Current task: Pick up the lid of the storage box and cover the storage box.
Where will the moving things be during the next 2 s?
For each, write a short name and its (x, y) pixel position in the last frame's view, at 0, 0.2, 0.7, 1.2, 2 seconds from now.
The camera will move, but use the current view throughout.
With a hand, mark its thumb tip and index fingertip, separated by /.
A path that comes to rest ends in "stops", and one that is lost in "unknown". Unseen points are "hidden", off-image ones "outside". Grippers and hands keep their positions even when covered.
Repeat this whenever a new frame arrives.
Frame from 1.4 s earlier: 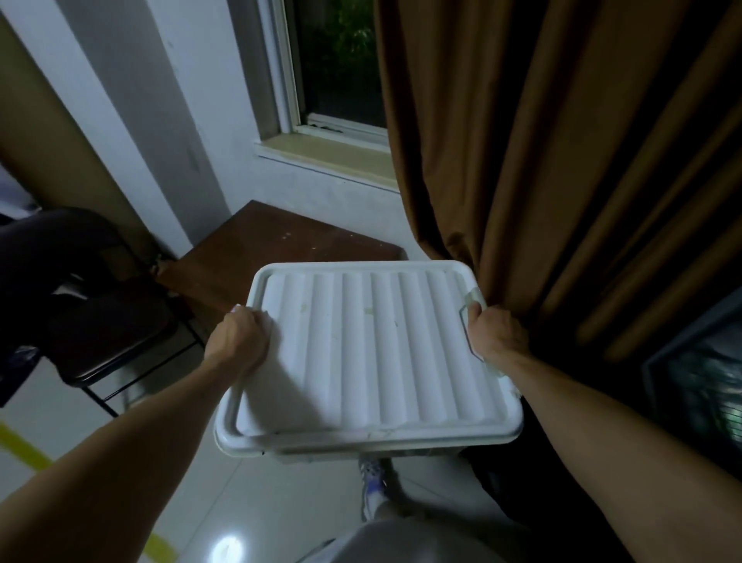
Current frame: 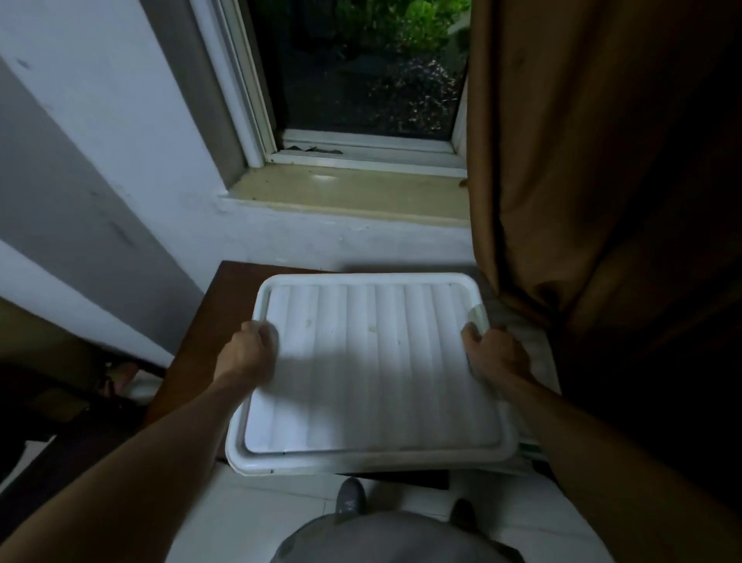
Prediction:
white plastic storage box with ribbed lid: (371, 367) (354, 354) (340, 339) (331, 336) (329, 337)
left hand: (266, 330)/(259, 341) (253, 309)/(245, 316) (252, 294)/(241, 300) (254, 292)/(239, 284) (285, 293)/(267, 271)
right hand: (470, 326)/(489, 343) (451, 323)/(476, 334) (436, 313)/(457, 329) (429, 311)/(461, 310) (430, 312)/(445, 308)

